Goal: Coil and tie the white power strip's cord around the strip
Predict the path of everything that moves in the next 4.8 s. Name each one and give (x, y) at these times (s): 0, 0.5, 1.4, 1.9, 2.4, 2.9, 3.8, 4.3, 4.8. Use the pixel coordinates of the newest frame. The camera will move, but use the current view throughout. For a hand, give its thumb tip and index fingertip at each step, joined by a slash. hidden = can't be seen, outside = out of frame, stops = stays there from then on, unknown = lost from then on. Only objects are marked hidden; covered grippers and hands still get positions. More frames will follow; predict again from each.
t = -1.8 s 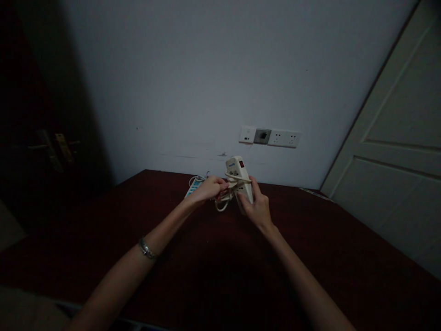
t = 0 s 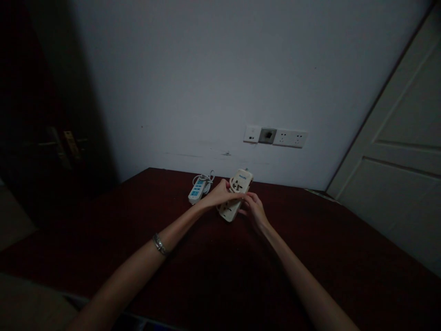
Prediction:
white power strip with cord: (236, 195) (239, 197) (240, 201) (238, 199) (237, 199) (234, 201) (240, 211) (222, 219) (234, 212)
left hand: (244, 196)/(232, 189) (237, 199)/(237, 191) (237, 203)/(240, 192) (236, 194)/(239, 189) (240, 198)/(236, 196) (238, 182)/(239, 179) (213, 159)/(212, 166) unknown
right hand: (243, 195)/(244, 195) (246, 195)/(250, 197) (245, 200)/(240, 193) (242, 196)/(239, 193) (240, 199)/(242, 192) (237, 198)/(240, 189) (240, 192)/(233, 201) (219, 218)/(217, 196) (235, 199)/(231, 187)

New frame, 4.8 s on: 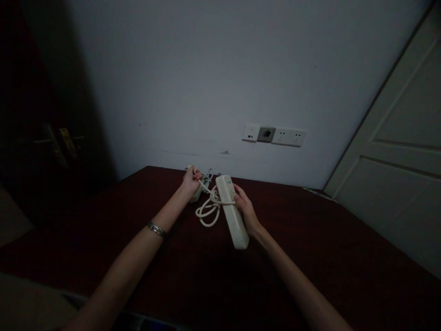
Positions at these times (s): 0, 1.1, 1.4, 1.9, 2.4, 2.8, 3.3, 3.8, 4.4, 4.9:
white power strip with cord: (232, 211) (248, 205) (245, 212) (228, 216) (238, 212) (242, 209) (243, 211) (236, 212) (238, 216) (238, 216)
left hand: (195, 165)/(197, 163) (228, 161)/(226, 171) (211, 151)/(209, 160) (186, 143)/(188, 155) (199, 148)/(198, 154) (217, 168)/(216, 164) (226, 178)/(227, 179) (218, 174)/(222, 173) (218, 166)/(218, 171) (221, 196)/(222, 176)
right hand: (233, 197)/(229, 186) (250, 190)/(236, 196) (243, 205)/(232, 195) (224, 215)/(221, 199) (238, 197)/(230, 196) (242, 195)/(235, 198) (240, 193)/(230, 201) (233, 200)/(231, 195) (238, 198)/(230, 195) (241, 199)/(233, 193)

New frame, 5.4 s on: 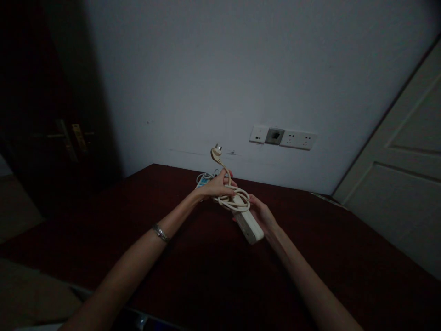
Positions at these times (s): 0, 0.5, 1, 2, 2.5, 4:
left hand: (236, 196)/(231, 178) (236, 196)/(234, 183) (233, 197)/(232, 191) (232, 199)/(234, 189) (233, 204)/(234, 186) (235, 208)/(235, 191)
right hand: (246, 200)/(243, 196) (247, 195)/(242, 194) (242, 200)/(243, 200) (245, 198)/(246, 196) (251, 196)/(251, 193) (247, 204)/(250, 205)

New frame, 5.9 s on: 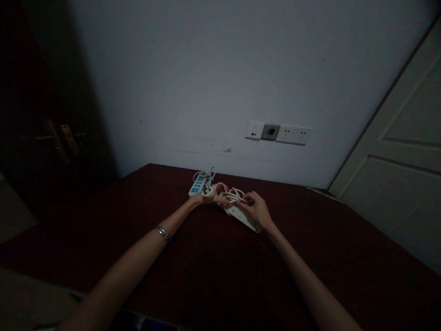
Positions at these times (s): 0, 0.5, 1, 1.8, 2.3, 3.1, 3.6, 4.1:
left hand: (229, 204)/(228, 193) (231, 203)/(228, 193) (232, 204)/(228, 194) (234, 198)/(229, 191) (232, 196)/(229, 192) (232, 198)/(230, 193) (231, 197)/(229, 194) (227, 184)/(228, 189)

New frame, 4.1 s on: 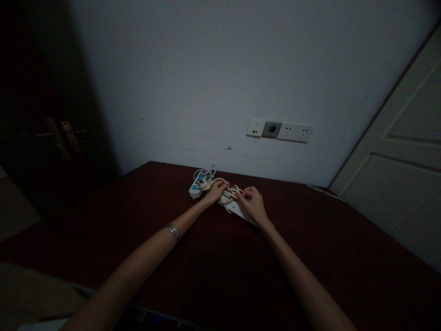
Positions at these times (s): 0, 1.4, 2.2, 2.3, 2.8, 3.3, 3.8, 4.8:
white power strip with cord: (239, 209) (248, 192) (242, 199) (243, 199) (242, 201) (239, 195) stops
left hand: (228, 182)/(229, 187) (222, 168)/(223, 164) (231, 188)/(242, 180) (235, 186)/(244, 182) (231, 186)/(240, 180) (231, 191)/(233, 178) (227, 192)/(229, 184) (185, 183)/(187, 182)
right hand: (237, 194)/(240, 200) (245, 203)/(240, 192) (237, 208)/(247, 201) (237, 208)/(247, 202) (237, 209)/(244, 201) (233, 198)/(240, 199) (231, 194)/(243, 194) (267, 209)/(264, 205)

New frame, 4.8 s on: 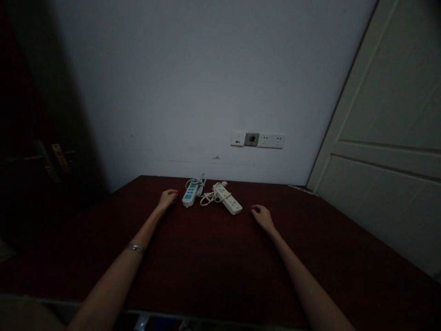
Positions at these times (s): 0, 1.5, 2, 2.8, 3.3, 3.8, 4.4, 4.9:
white power strip with cord: (227, 199) (227, 199) (227, 199) (227, 199) (225, 198) (228, 192) (227, 198) (218, 205)
left hand: (177, 194)/(179, 193) (174, 203)/(180, 202) (175, 204)/(180, 202) (175, 203)/(180, 202) (174, 204)/(180, 203) (175, 202)/(179, 202) (176, 197)/(180, 194) (206, 199)/(204, 190)
right hand: (253, 210)/(250, 207) (249, 212)/(250, 212) (253, 214)/(249, 213) (236, 202)/(240, 192) (223, 205)/(227, 191) (227, 203)/(232, 187) (231, 212)/(231, 193) (226, 218)/(221, 199)

